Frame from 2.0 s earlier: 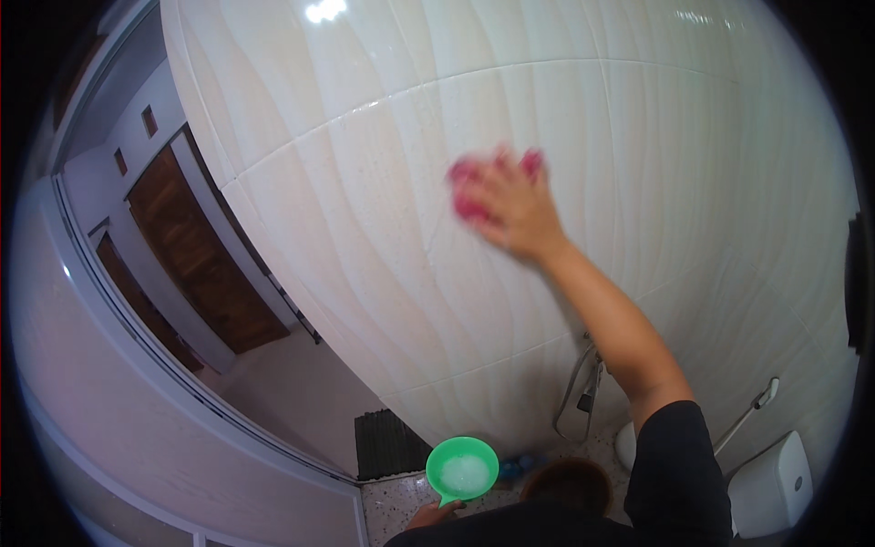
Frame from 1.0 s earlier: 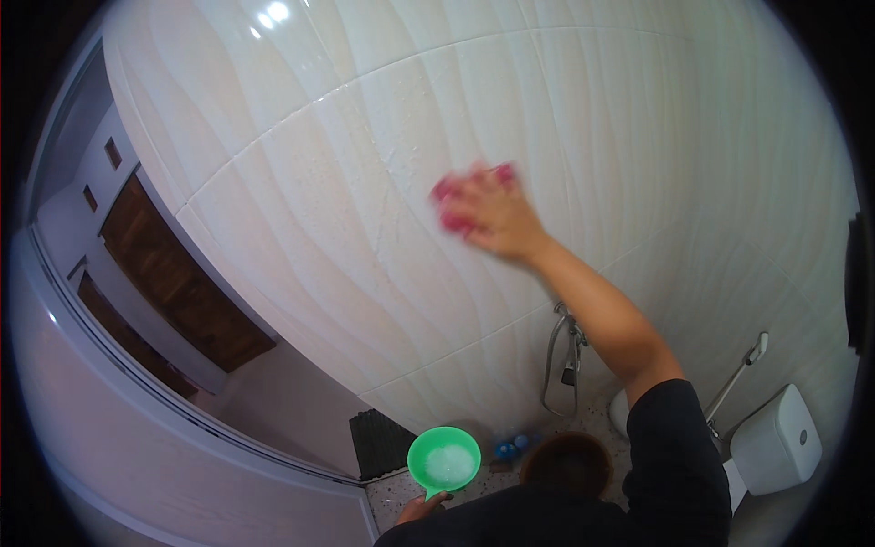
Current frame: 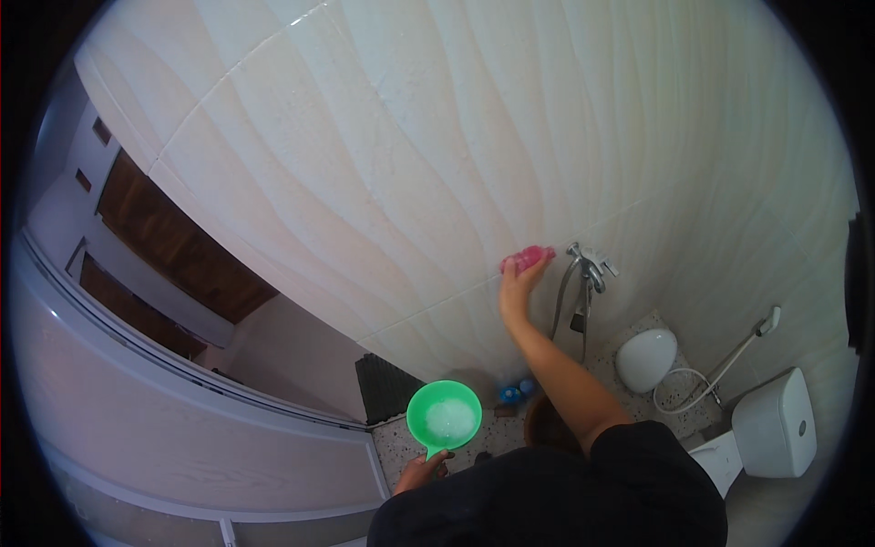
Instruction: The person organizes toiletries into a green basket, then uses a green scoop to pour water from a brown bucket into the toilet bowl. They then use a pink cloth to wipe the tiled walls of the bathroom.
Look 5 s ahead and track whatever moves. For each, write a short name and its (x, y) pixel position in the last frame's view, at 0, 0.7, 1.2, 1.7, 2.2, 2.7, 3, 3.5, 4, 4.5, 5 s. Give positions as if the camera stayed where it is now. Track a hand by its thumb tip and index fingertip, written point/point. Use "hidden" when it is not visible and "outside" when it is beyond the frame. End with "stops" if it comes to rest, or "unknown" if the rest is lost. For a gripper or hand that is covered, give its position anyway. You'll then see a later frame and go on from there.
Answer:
pink cloth: (528, 258) (525, 228) (536, 91) outside outside (567, 86) (584, 165) (646, 178) (652, 63) outside (586, 41)
left hand: (446, 452)/(452, 458) (437, 453)/(444, 459) (439, 451)/(445, 457) (439, 450)/(443, 452) (440, 441)/(443, 444) (437, 444)/(440, 448) (449, 439)/(452, 447) (446, 440)/(451, 448) (443, 439)/(446, 444) (449, 436)/(451, 440) (456, 446)/(457, 448)
right hand: (514, 250)/(550, 240) (505, 253)/(513, 221) (494, 103)/(530, 66) outside outside (543, 109)/(560, 73) (573, 154)/(611, 152) (638, 163)/(647, 174) (624, 50)/(654, 49) outside (551, 50)/(577, 22)

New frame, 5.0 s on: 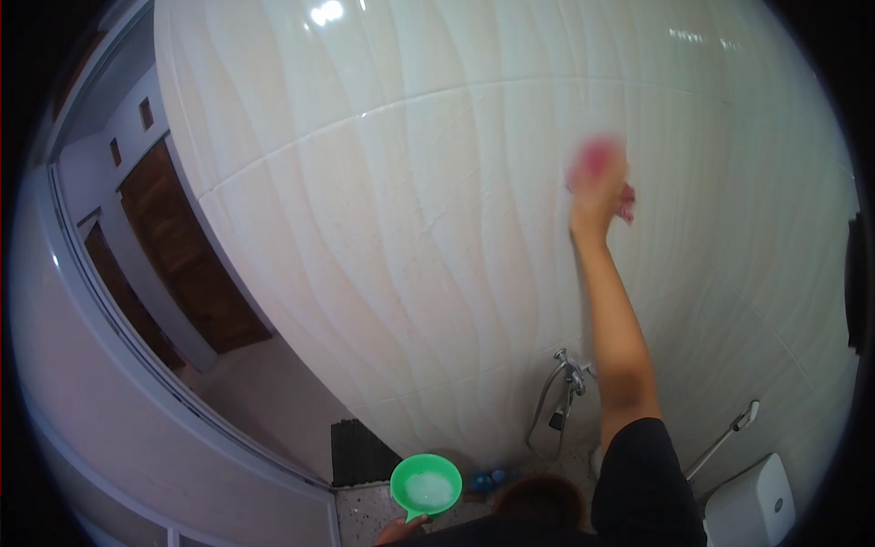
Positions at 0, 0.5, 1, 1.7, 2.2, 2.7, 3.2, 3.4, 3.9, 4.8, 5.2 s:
pink cloth: (599, 164) (555, 310) (513, 263) (465, 370) (478, 497) (458, 504) (573, 418) (640, 301) (645, 150) (629, 142) (603, 226)
green plastic scoop: (425, 485) (431, 484) (426, 493) (422, 497) (438, 505) (462, 504) (475, 494) (482, 481) (497, 466) (501, 465) (506, 465)
left hand: (423, 517)/(423, 520) (429, 517)/(431, 523) (428, 525)/(430, 531) (418, 530)/(422, 537) (438, 540)/outside (453, 541)/(456, 546) (465, 525)/(467, 531) (476, 515)/(477, 521) (503, 504)/(502, 503) (507, 498)/(509, 505) (513, 499)/(514, 505)
right hand: (568, 171)/(594, 146) (558, 296)/(558, 279) (504, 287)/(508, 264) (471, 375)/(464, 367) (453, 515)/(455, 513) (458, 513)/(459, 506) (593, 401)/(577, 388) (650, 298)/(654, 270) (638, 162)/(651, 143) (633, 152)/(639, 128) (597, 248)/(589, 227)

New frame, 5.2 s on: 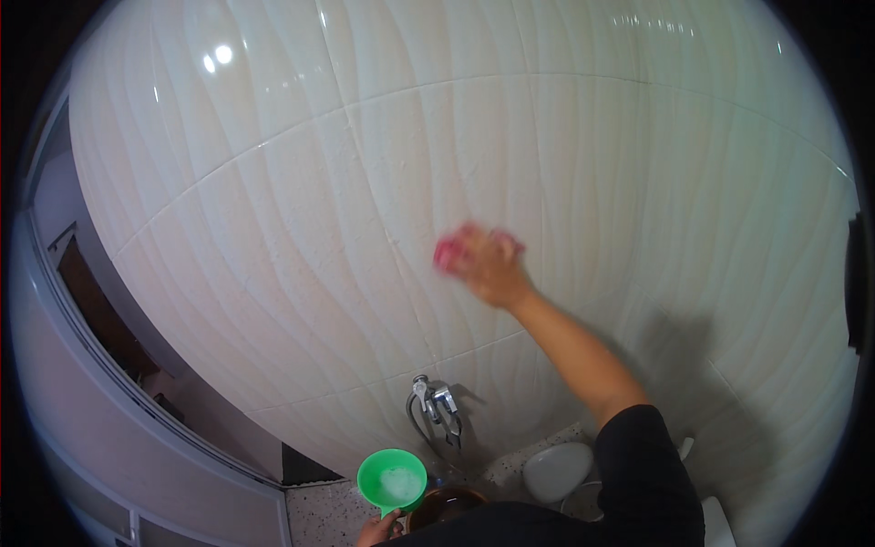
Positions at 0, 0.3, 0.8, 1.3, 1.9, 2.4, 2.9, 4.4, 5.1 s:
pink cloth: (468, 250) (576, 199) (575, 266) (538, 357) (415, 497) (404, 512) (537, 285) (632, 99) (596, 143)
green plastic scoop: (391, 479) (388, 487) (388, 485) (400, 484) (419, 490) (413, 508) (403, 504) (422, 472) (432, 473)
left hand: (393, 512)/(400, 517) (395, 517)/(401, 523) (398, 517)/(401, 525) (408, 519)/(411, 526) (416, 527)/(419, 535) (412, 542)/outside (399, 537)/(397, 544) (436, 479)/(436, 491) (436, 485)/(437, 497)
right hand: (464, 274)/(446, 254) (547, 209)/(579, 196) (554, 271)/(581, 262) (540, 348)/(547, 353) (420, 504)/(422, 497) (413, 518)/(401, 506) (532, 274)/(546, 256) (617, 102)/(627, 91) (594, 161)/(596, 142)

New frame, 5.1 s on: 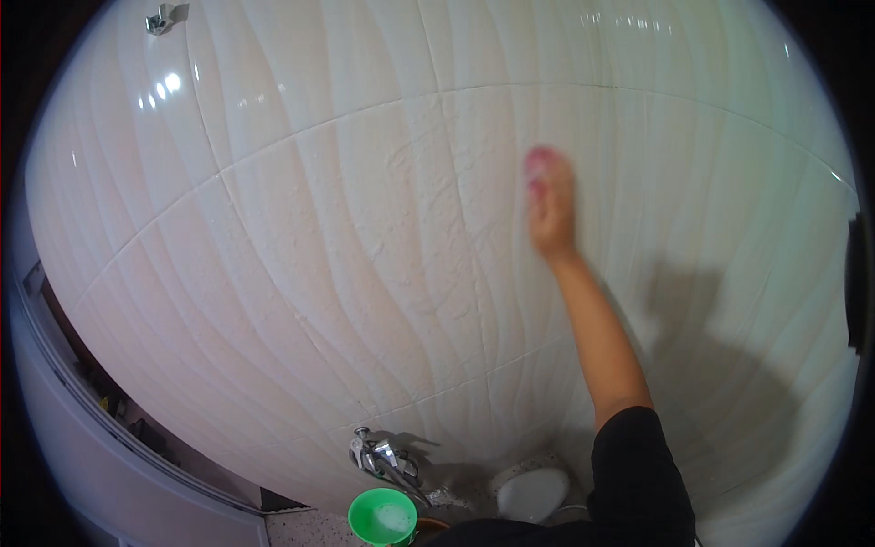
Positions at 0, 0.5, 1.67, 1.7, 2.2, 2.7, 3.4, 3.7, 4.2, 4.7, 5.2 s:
pink cloth: (539, 167) (501, 264) (561, 329) (570, 328) (602, 231) (581, 102) (498, 345) (475, 335) (399, 358) (538, 320) (541, 229)
green plastic scoop: (383, 517) (379, 525) (374, 530) (376, 528) (378, 524) (381, 523) (377, 526) (380, 532) (367, 541) (373, 537) (380, 527)
left hand: (387, 529)/(390, 539) (385, 543)/outside outside outside (387, 546)/outside (391, 542)/outside outside outside outside outside outside
right hand: (536, 189)/(539, 166) (503, 284)/(498, 263) (549, 328)/(567, 315) (556, 323)/(574, 313) (575, 234)/(597, 219) (571, 114)/(587, 93) (488, 357)/(498, 336) (451, 356)/(453, 334) (394, 384)/(372, 371) (521, 313)/(541, 297) (513, 231)/(540, 206)

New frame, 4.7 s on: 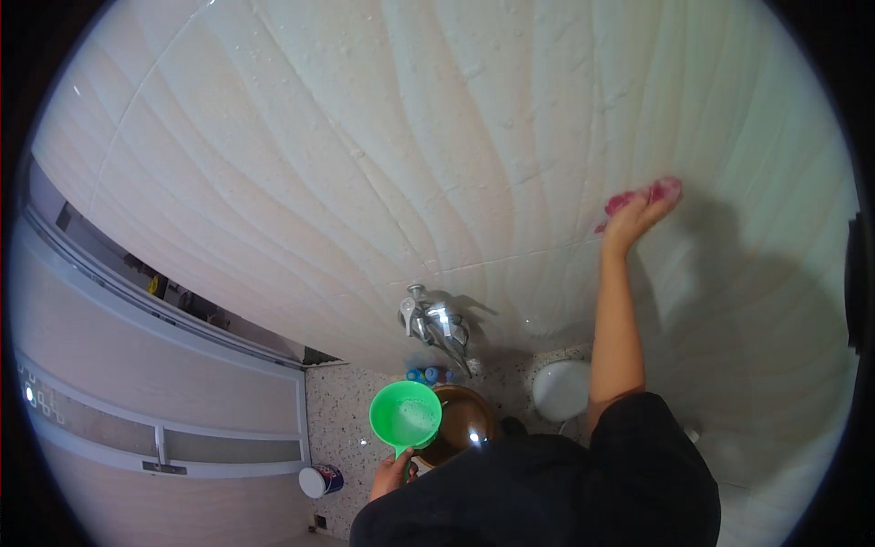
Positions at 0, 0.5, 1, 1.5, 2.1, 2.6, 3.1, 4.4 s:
pink cloth: (640, 200) (674, 93) (667, 0) outside (513, 178) (611, 226) (600, 280) (487, 346)
green plastic scoop: (406, 414) (416, 402) (422, 398) (430, 396) (417, 410) (425, 408) (428, 404) (432, 419)
left hand: (410, 451)/(417, 456) (413, 438)/(414, 455) (426, 429)/(423, 436) (433, 425)/(433, 432) (420, 438)/(423, 445) (417, 438)/(420, 447) (419, 440)/(418, 447) (419, 451)/(417, 463)
right hand: (623, 186)/(647, 174) (640, 83)/(676, 67) outside outside (524, 193)/(510, 172) (607, 219)/(630, 204) (612, 276)/(606, 268) (485, 338)/(494, 318)

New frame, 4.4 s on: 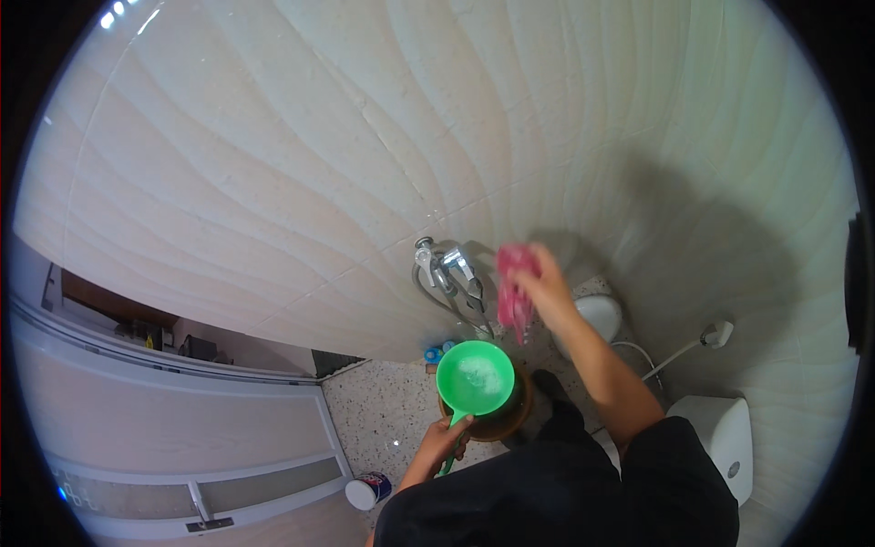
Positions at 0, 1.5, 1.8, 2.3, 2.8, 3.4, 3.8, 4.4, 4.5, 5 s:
pink cloth: (515, 280) (595, 208) (579, 199) (625, 185) (591, 247) (567, 271) (598, 258) (589, 275) (602, 264) (598, 254)
green plastic scoop: (474, 379) (485, 373) (493, 370) (508, 351) (517, 345) (509, 354) (504, 361) (503, 363) stops
left hand: (471, 416)/(472, 430) (478, 405)/(479, 416) (484, 401)/(483, 412) (499, 381)/(495, 392) (510, 372)/(508, 383) (504, 379)/(502, 388) (501, 382)/(499, 395) (499, 382)/(500, 394) (497, 386)/(496, 398) (498, 392)/(494, 402)
right hand: (512, 272)/(514, 252) (588, 208)/(602, 203) (573, 205)/(594, 196) (620, 187)/(638, 181) (607, 233)/(612, 233) (583, 259)/(586, 259) (607, 250)/(607, 250) (601, 267)/(589, 264) (612, 255)/(606, 254) (600, 251)/(606, 250)

